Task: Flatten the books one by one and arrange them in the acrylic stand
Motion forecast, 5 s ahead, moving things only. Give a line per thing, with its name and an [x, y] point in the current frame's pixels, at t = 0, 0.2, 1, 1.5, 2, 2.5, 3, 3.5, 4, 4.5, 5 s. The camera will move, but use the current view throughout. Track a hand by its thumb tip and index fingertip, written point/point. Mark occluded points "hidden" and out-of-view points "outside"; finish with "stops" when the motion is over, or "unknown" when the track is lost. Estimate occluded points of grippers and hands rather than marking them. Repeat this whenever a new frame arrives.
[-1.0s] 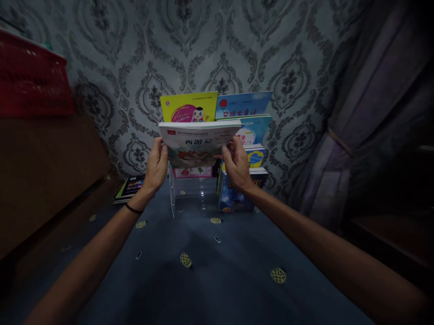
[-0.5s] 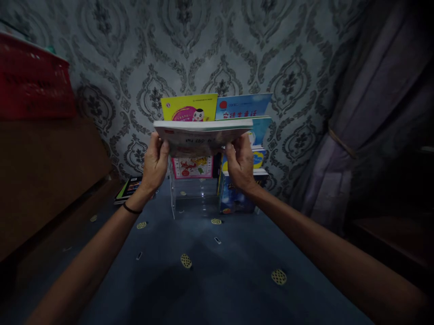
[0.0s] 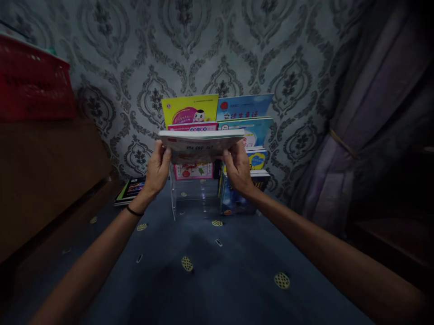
white illustrated Journey to the West book: [199, 146] [199, 148] [196, 148] [195, 143] [194, 145] [193, 149] [192, 152] [193, 156] stops
left hand: [170, 148]/[174, 145] [171, 149]/[175, 145] [171, 146]/[173, 147] [172, 133]/[173, 135] [172, 133]/[171, 132] [168, 141]/[163, 120] [167, 144]/[165, 126] [169, 146]/[167, 129] [170, 156]/[172, 157] [172, 154]/[174, 156] [172, 157]/[173, 159]
right hand: [224, 149]/[221, 137] [224, 150]/[221, 137] [218, 145]/[214, 138] [216, 138]/[214, 134] [212, 134]/[216, 107] [216, 139]/[212, 114] [218, 139]/[211, 124] [217, 141]/[212, 127] [215, 150]/[211, 136] stops

